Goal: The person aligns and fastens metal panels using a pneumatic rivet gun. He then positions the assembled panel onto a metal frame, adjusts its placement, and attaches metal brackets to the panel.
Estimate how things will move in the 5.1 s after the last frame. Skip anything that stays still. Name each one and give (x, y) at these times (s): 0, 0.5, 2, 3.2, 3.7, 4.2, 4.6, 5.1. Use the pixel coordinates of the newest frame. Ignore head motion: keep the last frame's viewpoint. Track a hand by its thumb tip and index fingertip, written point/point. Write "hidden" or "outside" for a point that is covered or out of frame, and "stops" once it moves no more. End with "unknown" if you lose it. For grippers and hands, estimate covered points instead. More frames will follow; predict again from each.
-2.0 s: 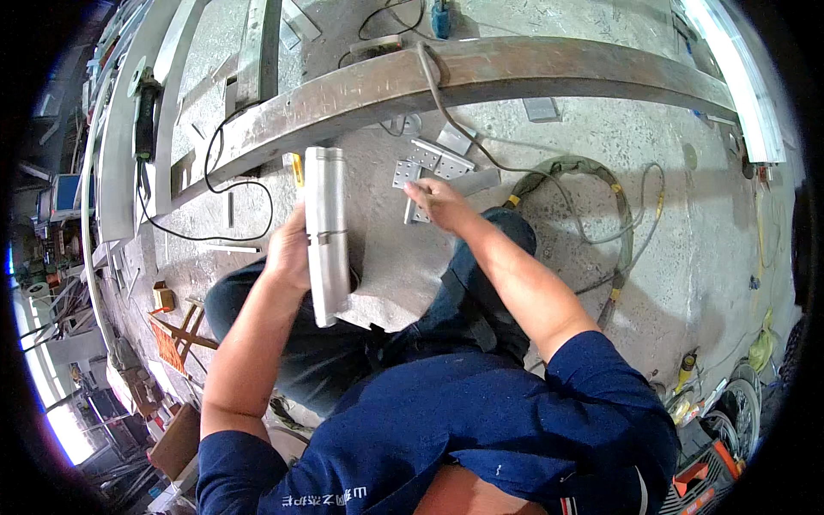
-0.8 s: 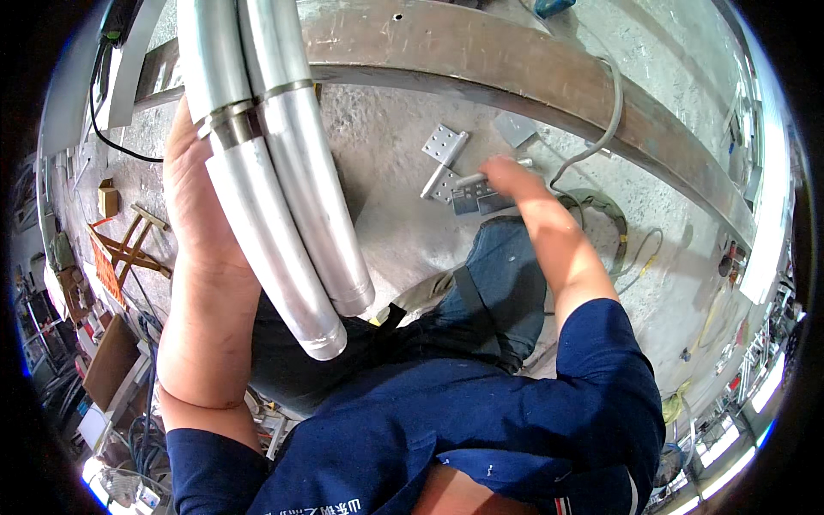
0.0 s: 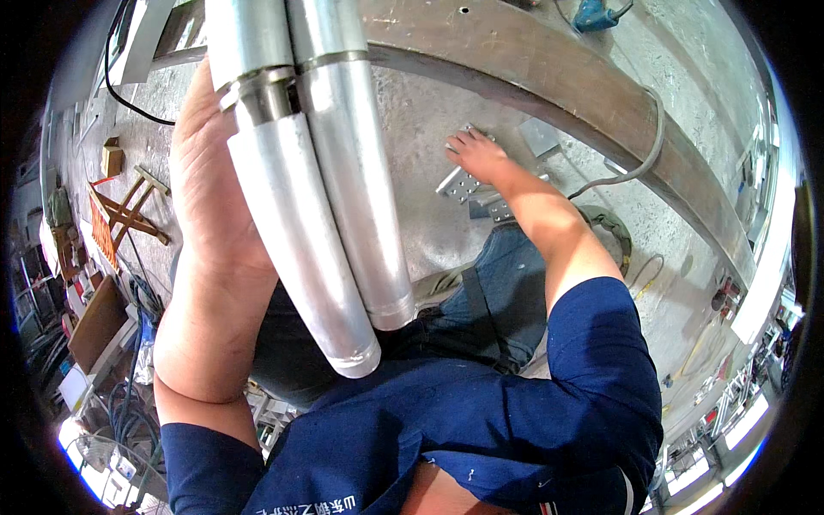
large perforated metal hinge: (266, 109) (273, 111) (354, 109) (435, 297) outside hidden hidden hidden
large perforated metal hinge: (337, 84) (352, 92) (397, 97) (443, 329) outside hidden hidden hidden
perforated metal hinge: (463, 170) (477, 171) (496, 203) (534, 302) outside (681, 457) (628, 458) (702, 430)
perforated metal hinge: (491, 209) (491, 209) (495, 206) (509, 300) (583, 383) (635, 448) (587, 441) (646, 430)
left hand: (214, 80)/(287, 40) (202, 100)/(329, 49) (248, 17)/(345, 4) (502, 272)/(481, 307) outside unknown
right hand: (461, 160)/(450, 149) (480, 168)/(473, 165) (519, 205)/(521, 187) (530, 321)/(531, 313) outside (635, 433)/(627, 430) (574, 449)/(568, 445) (644, 442)/(627, 451)

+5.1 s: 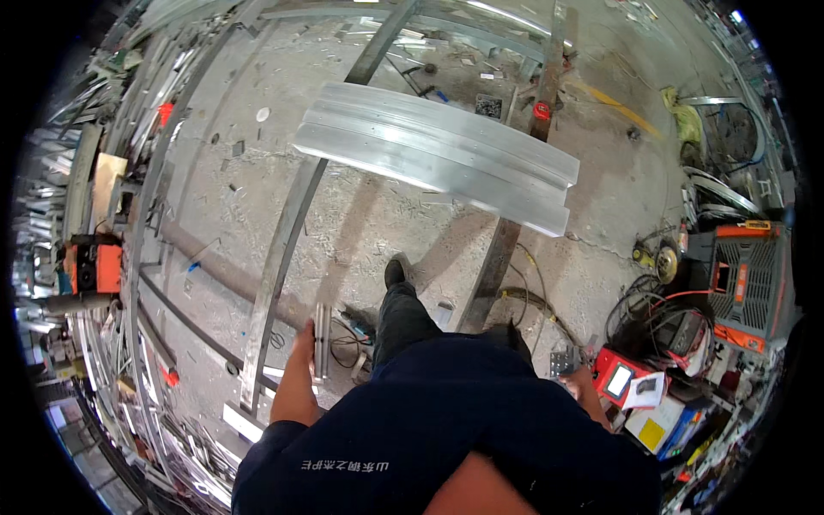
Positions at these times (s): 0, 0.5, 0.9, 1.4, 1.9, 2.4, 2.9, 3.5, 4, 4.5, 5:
large perforated metal hinge: (318, 340) (291, 293) (279, 273) (337, 147) (360, 120) (349, 123) stops
large perforated metal hinge: (326, 340) (299, 294) (286, 274) (342, 152) (362, 129) stops
perforated metal hinge: (563, 363) (536, 303) (498, 254) (431, 155) (416, 128) (423, 132) stops
perforated metal hinge: (563, 368) (537, 315) (500, 262) (431, 159) (414, 132) hidden hidden (420, 137) stops
long aluminium slat: (445, 124) (445, 124) (445, 124) (445, 124) (445, 124) (445, 124) (400, 128) stops
pair of aluminium slats: (436, 149) (436, 149) (436, 149) (436, 149) (436, 149) (436, 149) (388, 160) (390, 159) stops
long aluminium slat: (427, 176) (427, 176) (427, 176) (427, 176) (427, 176) (427, 176) (374, 196) (379, 194) (384, 194) (381, 188) (380, 187)
left hand: (308, 319)/(316, 332) (282, 266)/(286, 285) (268, 247)/(272, 269) (337, 132)/(327, 149) (359, 125)/(356, 117) (281, 122)/(267, 109) (315, 109)/(315, 111) stops
right hand: (559, 381)/(569, 380) (532, 311)/(540, 305) (499, 265)/(511, 261) (431, 162)/(442, 161) (410, 130)/(427, 115) (397, 109)/(409, 100) (395, 111)/(409, 106) (397, 114)/(412, 113) stops

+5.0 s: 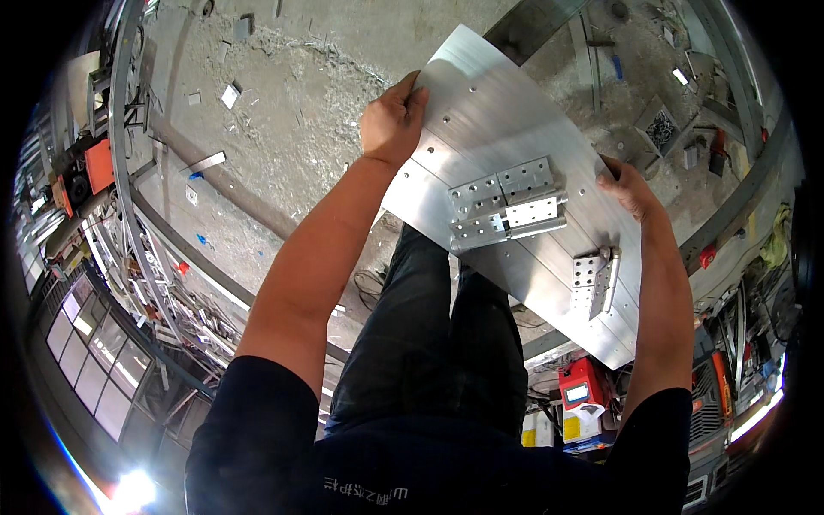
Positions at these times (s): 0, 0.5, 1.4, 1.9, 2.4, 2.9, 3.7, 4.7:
large perforated metal hinge: (501, 189) (501, 189) (501, 189) (501, 189) (501, 189) (501, 189) (510, 212) (517, 198)
large perforated metal hinge: (507, 223) (507, 223) (507, 223) (520, 219) (516, 222) (548, 270) (566, 284) (566, 284)
long aluminium slat: (578, 167) (560, 136) (570, 147) (588, 185) (588, 185) (588, 185) (588, 185) (579, 181)
pair of aluminium slats: (534, 216) (529, 213) (525, 212) (550, 229) stops
long aluminium slat: (494, 263) (488, 256) (482, 261) (512, 271) stops
left hand: (424, 93)/(419, 75) (397, 121)/(371, 88) (393, 150)/(385, 122) (495, 236)/(490, 211) (498, 233)/(493, 222) (517, 267)/(518, 247) (479, 224)/(483, 206) (402, 75)/(401, 67)
right hand: (595, 182)/(593, 158) (507, 141)/(539, 64) (502, 137)/(525, 65) (566, 232)/(556, 237) (510, 231)/(502, 221) (552, 281)/(563, 269) (538, 226)/(543, 203) (622, 243)/(641, 214)

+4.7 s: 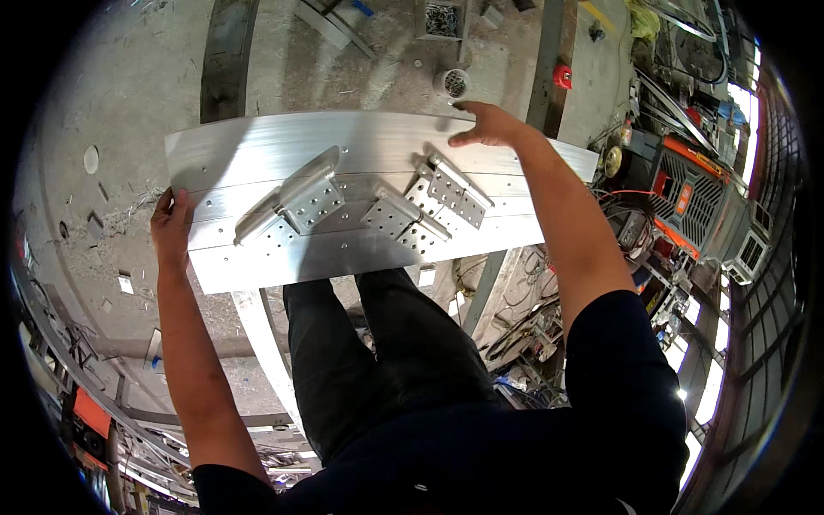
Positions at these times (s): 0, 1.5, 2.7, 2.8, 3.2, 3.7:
long aluminium slat: (384, 130) (347, 135) (412, 121) stops
long aluminium slat: (384, 251) (384, 251) (388, 248) (385, 245) (411, 245) (397, 254)
left hand: (181, 192)/(181, 184) (171, 188)/(175, 182) (200, 262)/(203, 251) (183, 267)/(188, 256) (168, 244)/(173, 238) (172, 261)/(179, 261)
right hand: (452, 146)/(456, 104) (467, 140)/(441, 109) (458, 267)/(461, 253) (465, 247)/(450, 236) (477, 235)/(460, 223) (474, 237)/(456, 227)

